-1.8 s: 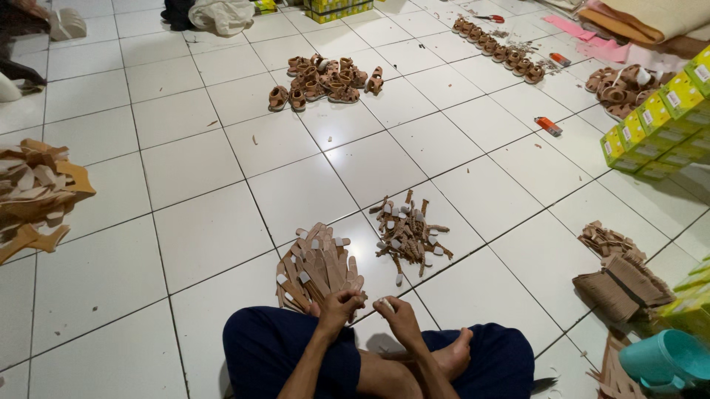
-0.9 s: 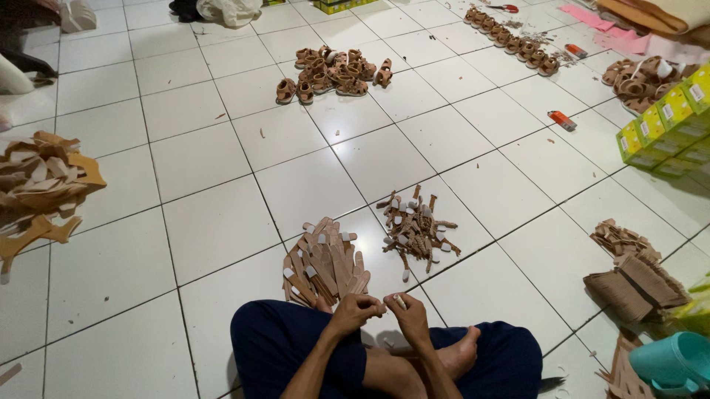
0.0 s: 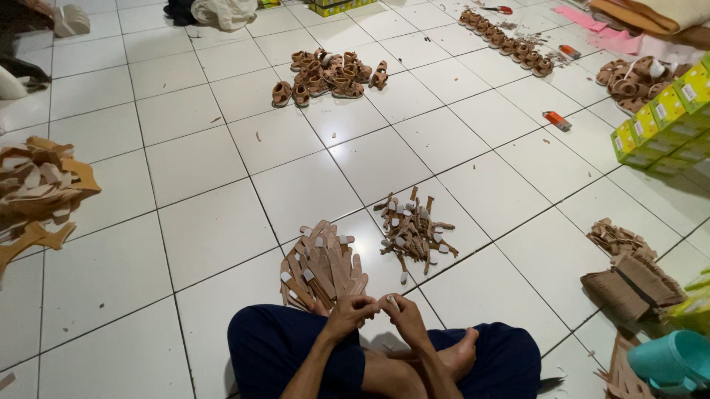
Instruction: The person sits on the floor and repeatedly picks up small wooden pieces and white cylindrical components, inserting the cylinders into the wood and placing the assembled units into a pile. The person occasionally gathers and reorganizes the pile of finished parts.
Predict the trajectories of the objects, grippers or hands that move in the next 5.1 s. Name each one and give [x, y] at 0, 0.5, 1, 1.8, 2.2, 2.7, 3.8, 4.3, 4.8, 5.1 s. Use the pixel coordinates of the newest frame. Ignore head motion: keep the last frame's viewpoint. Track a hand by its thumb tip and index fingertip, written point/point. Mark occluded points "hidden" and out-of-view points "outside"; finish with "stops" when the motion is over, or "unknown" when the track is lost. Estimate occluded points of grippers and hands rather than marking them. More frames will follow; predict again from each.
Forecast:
small white tube: [392, 300] [384, 310] [387, 313] [387, 314] [388, 315] [409, 291] [414, 296] [406, 303] [395, 312] [411, 300]
left hand: [387, 299]/[388, 304] [376, 285]/[378, 292] [366, 279]/[370, 287] [366, 278]/[370, 284] [360, 277]/[364, 284] [364, 256]/[368, 256] [381, 296]/[385, 294] [381, 295]/[382, 293] [351, 276]/[356, 272] [354, 262]/[360, 258]
right hand: [376, 294]/[373, 300] [367, 302]/[363, 295] [368, 304]/[368, 306] [367, 304]/[368, 305] [367, 304]/[368, 306] [392, 285]/[391, 282] [399, 296]/[398, 287] [389, 299]/[386, 294] [379, 304]/[379, 301] [392, 293]/[394, 286]

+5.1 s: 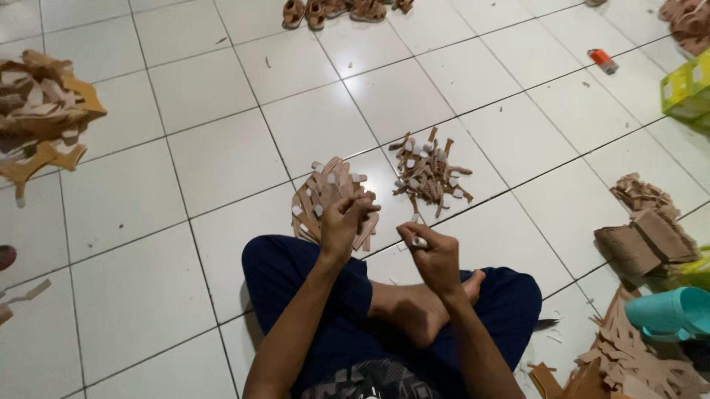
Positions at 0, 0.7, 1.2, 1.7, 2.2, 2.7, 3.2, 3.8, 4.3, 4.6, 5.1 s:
small white tube: [419, 242] [424, 243] [416, 259] [409, 243] [427, 235] [405, 253] [408, 252] [410, 250] [423, 264] [413, 247] [404, 251]
left hand: [365, 201]/[371, 198] [409, 251]/[409, 244] [400, 243]/[399, 238] [389, 229]/[388, 223] [409, 294]/[417, 241] [397, 245]/[380, 213] [392, 274]/[396, 228] [367, 234]/[358, 213] [371, 230]/[368, 220] [389, 243]/[386, 233] [382, 236]/[377, 225]
right hand: [401, 233]/[404, 227] [408, 236]/[410, 227] [403, 243]/[402, 240] [396, 237]/[394, 235] [435, 217]/[424, 241] [404, 250]/[404, 251] [382, 277]/[381, 262] [407, 253]/[399, 247] [414, 253]/[400, 259] [397, 241]/[392, 231] [390, 243]/[389, 231]

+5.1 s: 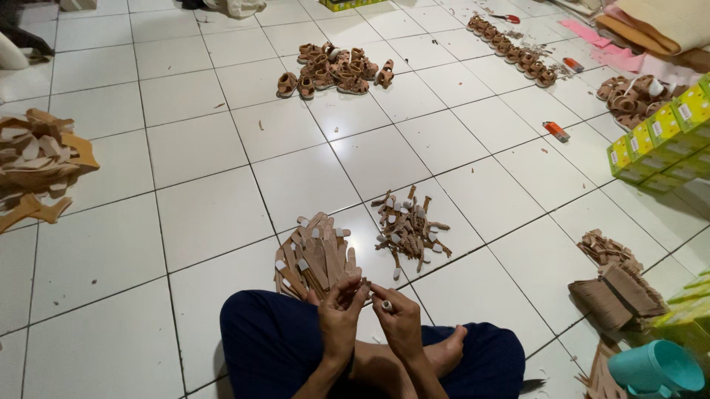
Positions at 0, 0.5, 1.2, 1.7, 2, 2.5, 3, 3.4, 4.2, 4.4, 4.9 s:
small white tube: [387, 305] [405, 306] [408, 268] [404, 280] [406, 294] [409, 301] [413, 310] [412, 306] [399, 304] [397, 347] [404, 318]
left hand: [365, 289]/[360, 278] [368, 292]/[364, 279] [392, 328]/[397, 309] [370, 294]/[366, 269] [372, 297]/[370, 272] [369, 306]/[369, 295] [361, 301]/[357, 294] [367, 296]/[367, 281] [379, 355]/[382, 347] [348, 302]/[350, 297] [379, 360]/[381, 348]
right hand: [373, 297]/[372, 284] [389, 303]/[381, 302] [389, 261]/[384, 251] [385, 274]/[380, 264] [385, 290]/[381, 284] [372, 309]/[377, 296] [394, 298]/[395, 295] [389, 290]/[386, 283] [379, 297]/[377, 297] [373, 341]/[369, 343] [379, 315]/[377, 313]

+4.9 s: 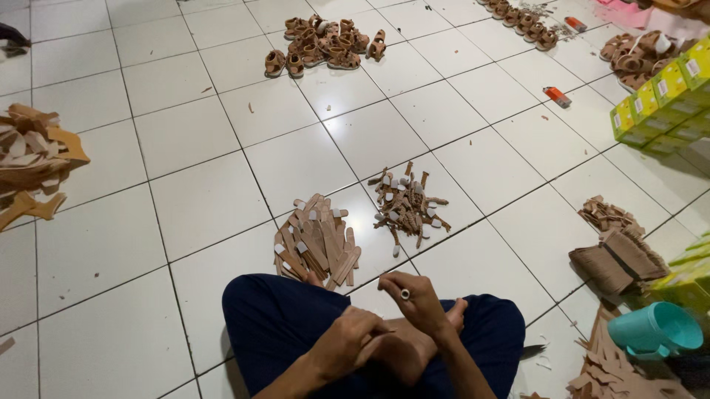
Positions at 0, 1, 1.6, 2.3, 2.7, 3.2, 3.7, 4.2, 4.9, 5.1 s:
small white tube: [405, 294] [410, 282] [377, 287] [374, 292] [360, 305] [360, 313] [364, 309] [368, 305] [380, 305] [389, 289]
left hand: [381, 335]/[383, 324] [376, 330]/[375, 280] [364, 291]/[346, 257] [370, 302]/[366, 263] [373, 315]/[369, 269] [367, 319]/[371, 269] [364, 318]/[372, 273] [358, 290]/[348, 264] [350, 274]/[349, 267] [349, 263]/[347, 258]
right hand: [381, 292]/[378, 290] [397, 266]/[390, 280] [376, 291]/[377, 281] [375, 295]/[378, 284] [369, 311]/[369, 300] [366, 318]/[362, 305] [372, 316]/[362, 305] [369, 310]/[364, 301] [365, 307]/[364, 311] [381, 285]/[377, 296]

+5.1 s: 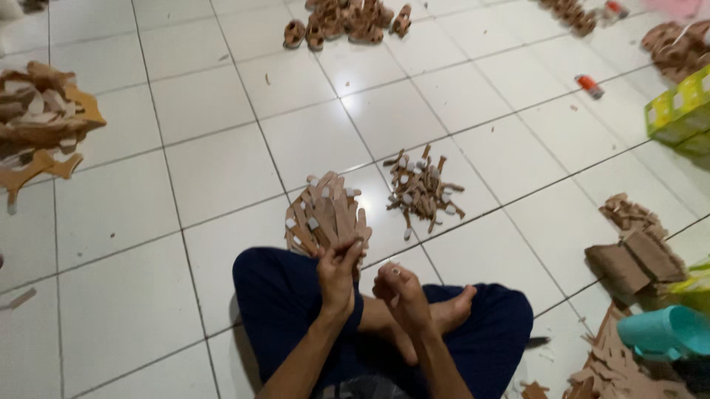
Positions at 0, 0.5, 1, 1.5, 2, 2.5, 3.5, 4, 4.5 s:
small white tube: [396, 273] [390, 266] [393, 271] [407, 248] [397, 256] [391, 270] [395, 286] [386, 285] [395, 283]
flat tan strip with rounded end: [359, 244] [359, 244] [359, 244] [359, 244] [360, 237] [366, 277] [368, 281] [367, 281] [376, 282]
left hand: [358, 243]/[356, 238] [365, 250]/[356, 239] [367, 275]/[368, 264] [343, 226]/[342, 225] [365, 231]/[361, 222] [366, 262]/[365, 258] [365, 269]/[364, 268] [361, 273]/[360, 269] [366, 276]/[362, 271]
right hand: [389, 268]/[384, 278] [374, 259]/[372, 260] [373, 266]/[370, 265] [398, 225]/[398, 239] [379, 238]/[382, 246] [372, 261]/[370, 261] [375, 273]/[375, 265] [371, 274]/[374, 267] [373, 273]/[369, 274]

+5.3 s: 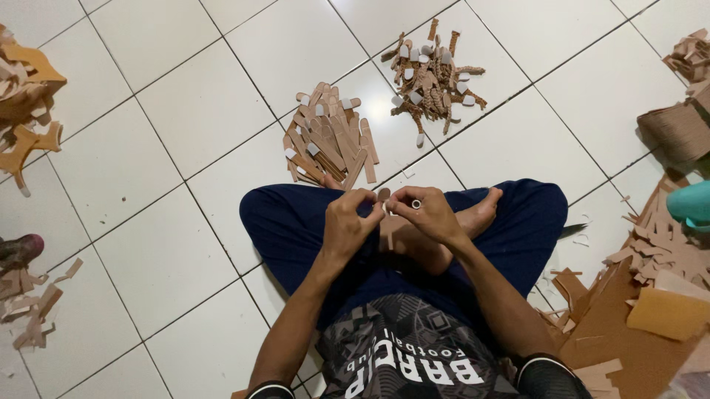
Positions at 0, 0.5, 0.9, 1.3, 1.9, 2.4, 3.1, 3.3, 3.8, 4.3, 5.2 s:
small white tube: [416, 204] [415, 202] [414, 203] [414, 205] [423, 200] [429, 210] [424, 207] [421, 208] [426, 202] stops
flat tan strip with rounded end: [387, 216] [387, 210] [388, 211] [379, 210] [395, 197] [403, 200] [395, 203] [391, 204] [397, 197] [397, 203] [403, 203]
left hand: [381, 202]/[373, 198] [382, 201]/[380, 202] [386, 204]/[381, 204] [385, 206]/[377, 206] [393, 202]/[391, 200] [400, 206]/[400, 203] [393, 206]/[392, 202] [389, 205]/[389, 200] [389, 194]/[389, 190] [388, 204]/[386, 200] [389, 198]/[384, 191]
right hand: [390, 204]/[391, 203] [391, 199]/[388, 195] [393, 201]/[393, 197] [393, 204]/[390, 199] [399, 193]/[398, 188] [406, 201]/[405, 200] [399, 205]/[397, 201] [396, 207]/[397, 201] [396, 198]/[393, 192] [399, 202]/[398, 197] [403, 200]/[399, 195]

